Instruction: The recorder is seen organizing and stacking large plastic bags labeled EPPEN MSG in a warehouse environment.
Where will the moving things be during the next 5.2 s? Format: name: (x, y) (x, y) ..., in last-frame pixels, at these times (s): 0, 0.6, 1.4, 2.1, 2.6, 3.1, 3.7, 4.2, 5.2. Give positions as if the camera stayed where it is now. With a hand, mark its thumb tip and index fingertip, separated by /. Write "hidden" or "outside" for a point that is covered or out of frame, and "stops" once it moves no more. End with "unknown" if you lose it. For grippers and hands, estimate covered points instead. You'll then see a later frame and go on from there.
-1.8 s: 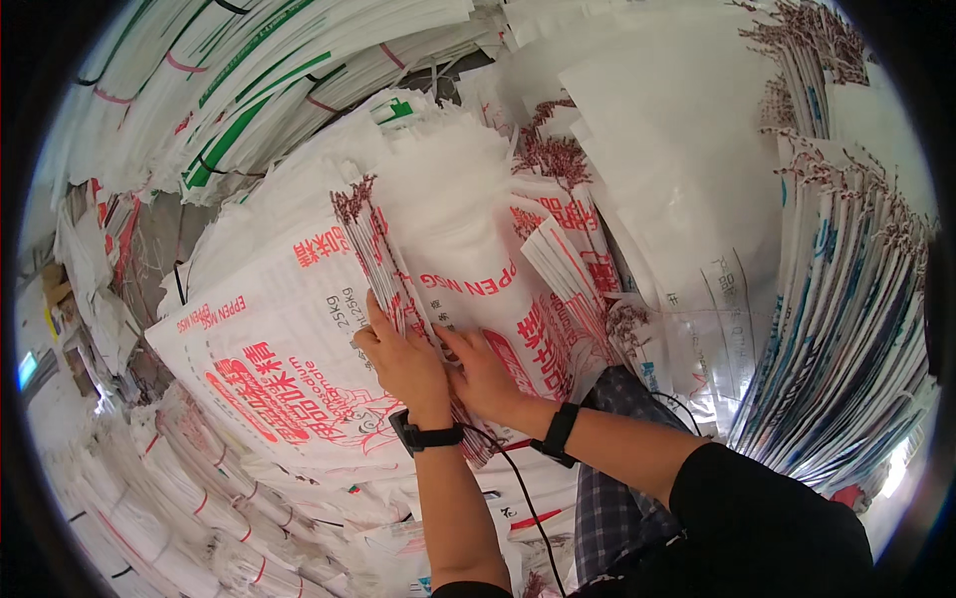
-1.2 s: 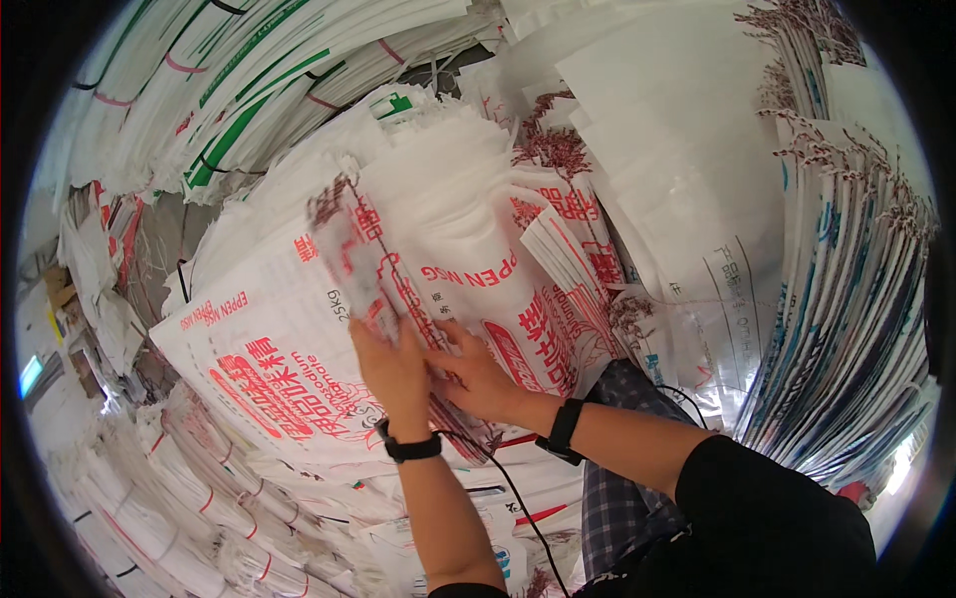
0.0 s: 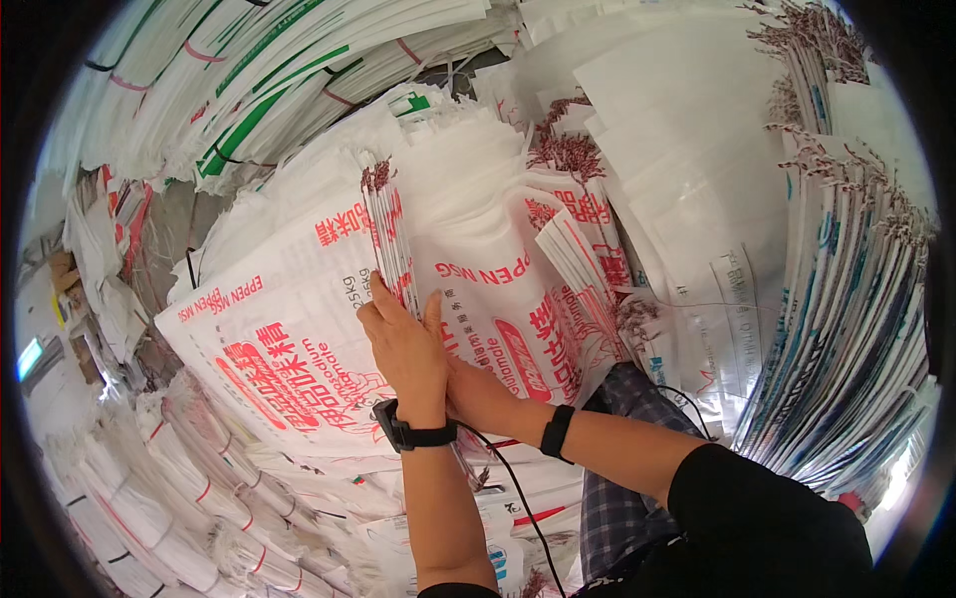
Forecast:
bundle of white woven bags with red EPPEN MSG print: (311, 341) (302, 373) (523, 519) (297, 574) (206, 452) (271, 351) (355, 341) (248, 433) outside
left hand: (425, 301)/(373, 277) (399, 503)/(358, 481) outside unknown
right hand: (436, 391)/(429, 365) (447, 457)/(430, 415) outside outside/(352, 595) unknown

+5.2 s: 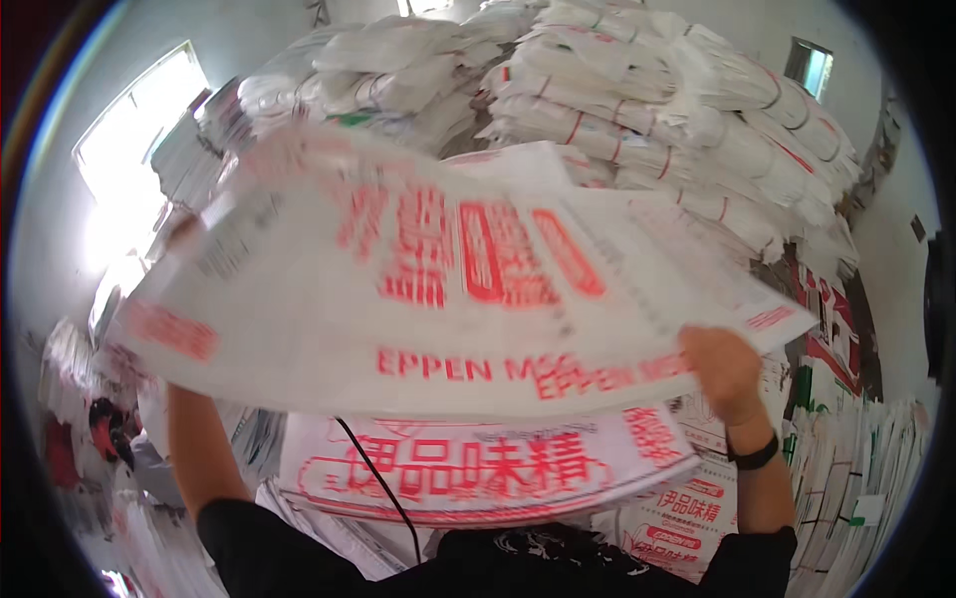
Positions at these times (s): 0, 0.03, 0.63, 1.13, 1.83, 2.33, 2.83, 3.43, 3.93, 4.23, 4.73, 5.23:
bundle of white woven bags with red EPPEN MSG print: (433, 277) (438, 295) (482, 345) (484, 355) (464, 352) (517, 260) stops
left hand: (192, 251)/(184, 227) (208, 289)/(199, 267) (293, 372)/(285, 354) (295, 384)/(287, 367) (262, 378)/(268, 360) (297, 433)/(305, 420) (470, 507)/(475, 500) (673, 468)/(674, 460) (709, 446)/(714, 430) stops
right hand: (710, 349)/(705, 329) (686, 363)/(678, 345) (661, 394)/(661, 372) (656, 412)/(662, 386) (655, 418)/(662, 385) (702, 506)/(710, 493) (679, 564)/(680, 559) (680, 565)/(682, 558) (736, 510)/(742, 506) (745, 500)/(752, 497) (747, 492)/(747, 495) (752, 481)/(754, 481)

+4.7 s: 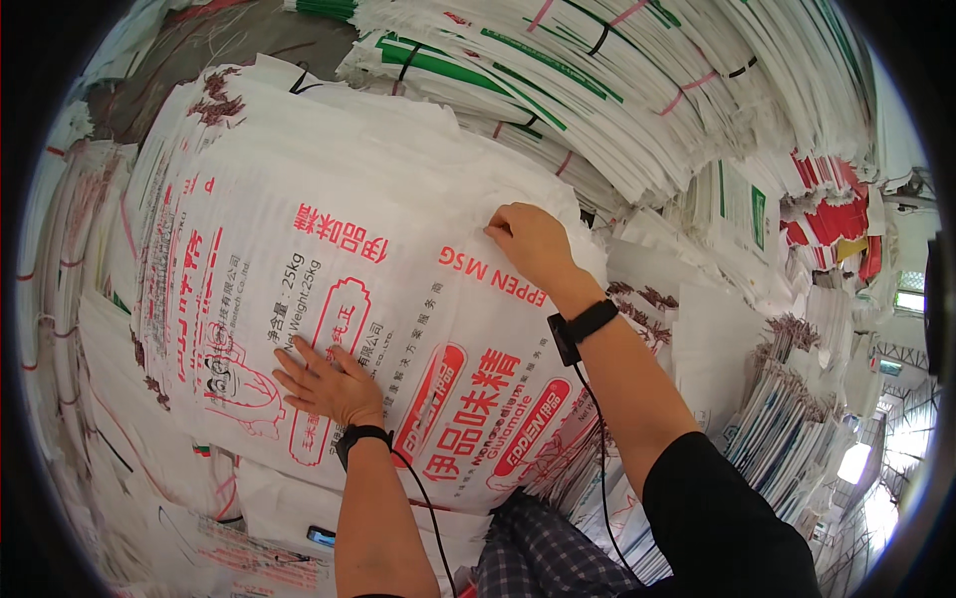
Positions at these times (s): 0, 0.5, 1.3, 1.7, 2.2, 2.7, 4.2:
thin white plastic strip: hidden hidden (542, 243) (511, 209) (503, 194) (567, 221) (576, 586)
right hand: (491, 237)/(497, 233) (464, 219)/(465, 208) (538, 241)/(526, 234) (510, 198)/(505, 209) (500, 193)/(483, 228) (561, 209)/(562, 269) outside

